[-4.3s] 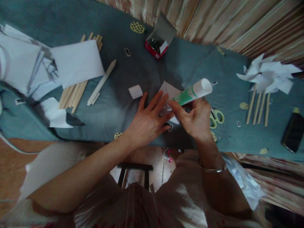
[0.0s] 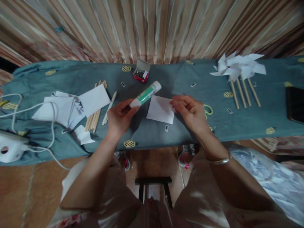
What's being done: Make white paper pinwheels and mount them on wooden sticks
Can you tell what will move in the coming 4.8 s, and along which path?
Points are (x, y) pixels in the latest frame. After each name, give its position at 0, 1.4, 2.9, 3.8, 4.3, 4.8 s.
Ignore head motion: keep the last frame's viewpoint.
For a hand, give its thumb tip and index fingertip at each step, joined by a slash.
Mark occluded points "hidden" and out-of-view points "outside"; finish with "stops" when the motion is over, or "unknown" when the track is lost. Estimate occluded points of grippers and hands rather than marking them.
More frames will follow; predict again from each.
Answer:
green and white glue stick: (147, 94) (140, 96) stops
white paper square with diagonal cuts: (161, 109) (164, 115) stops
left hand: (139, 107)/(137, 101) (163, 129)/(164, 129) (164, 131)/(167, 128) stops
right hand: (173, 101)/(171, 101) (172, 126)/(169, 119) (169, 126)/(169, 127) (171, 125)/(164, 123) (172, 127)/(164, 125) (176, 124)/(167, 118)

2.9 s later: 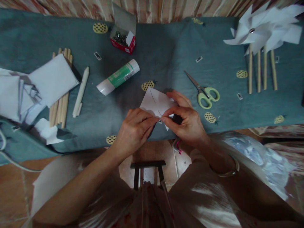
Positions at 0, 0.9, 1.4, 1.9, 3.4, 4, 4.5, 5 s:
white paper square with diagonal cuts: (157, 106) (156, 106) (156, 106) (157, 106) (153, 112) stops
left hand: (156, 124)/(159, 121) (156, 122)/(159, 119) (156, 124)/(159, 119) (157, 124)/(160, 119) (148, 119)/(150, 115) (148, 115)/(148, 110) stops
right hand: (163, 117)/(163, 119) (165, 117)/(156, 114) (167, 119)/(156, 117) (172, 115)/(160, 108) (171, 117)/(162, 114) (167, 120)/(158, 116) (163, 124)/(151, 118) (160, 121)/(148, 118)

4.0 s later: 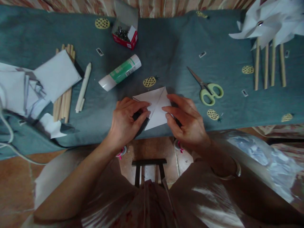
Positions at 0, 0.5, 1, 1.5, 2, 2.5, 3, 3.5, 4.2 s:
left hand: (149, 111)/(150, 107) (149, 111)/(150, 106) (150, 112)/(150, 108) (152, 118)/(154, 117) (153, 117)/(155, 114) (155, 117)/(156, 117) (156, 119)/(156, 116) (156, 120)/(155, 115) (156, 119)/(154, 115)
right hand: (168, 116)/(159, 112) (164, 120)/(152, 114) (161, 117)/(150, 114) (161, 115)/(149, 113) (171, 108)/(160, 101) (174, 110)/(162, 102) (180, 120)/(166, 109) (175, 121)/(167, 109) (169, 119)/(160, 118)

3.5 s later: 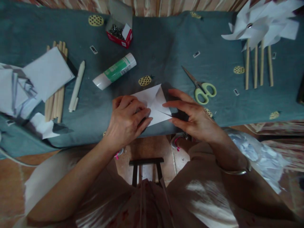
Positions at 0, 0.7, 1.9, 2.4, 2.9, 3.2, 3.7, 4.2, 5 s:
right hand: (171, 119)/(162, 108) (164, 118)/(156, 116) (158, 109)/(157, 113) (157, 110)/(156, 113) (157, 111)/(153, 110) (157, 111)/(153, 111) (157, 111)/(152, 110) (158, 110)/(154, 111) (158, 110)/(156, 112)

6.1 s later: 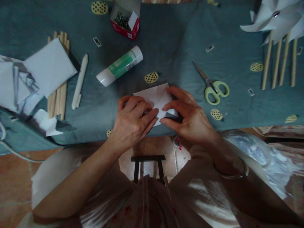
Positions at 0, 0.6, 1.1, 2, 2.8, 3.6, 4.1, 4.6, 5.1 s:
white paper square with diagonal cuts: (158, 103) (159, 103) (160, 104) (161, 104) (162, 107) (162, 111) (158, 111) stops
left hand: (157, 120)/(159, 112) (157, 119)/(159, 112) (157, 116)/(159, 111) (156, 116)/(160, 112) (155, 118)/(157, 103) (161, 123)/(163, 108) (150, 118)/(153, 113) (151, 116)/(154, 114) (150, 114)/(150, 115)
right hand: (163, 119)/(162, 113) (163, 120)/(161, 114) (166, 117)/(165, 110) (168, 101)/(171, 89) (175, 107)/(179, 103) (176, 109)/(171, 108) (171, 115)/(161, 112) (170, 116)/(162, 114) (168, 117)/(161, 116)

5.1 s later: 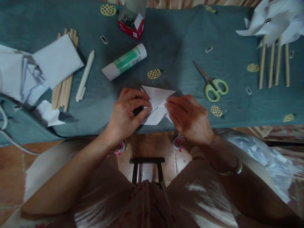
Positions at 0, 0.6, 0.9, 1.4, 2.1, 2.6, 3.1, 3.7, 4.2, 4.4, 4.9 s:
left hand: (152, 107)/(152, 109) (156, 105)/(153, 109) (157, 107)/(157, 106) (158, 114)/(159, 110) (155, 112)/(159, 102) (150, 104)/(151, 94) (142, 93)/(142, 86) (137, 97)/(139, 91) (143, 88)/(144, 87) (149, 92)/(149, 94) (156, 104)/(159, 101)
right hand: (170, 110)/(162, 110) (170, 111)/(160, 111) (170, 111)/(161, 111) (171, 111)/(163, 112) (170, 114)/(157, 109) (167, 115)/(156, 111) stops

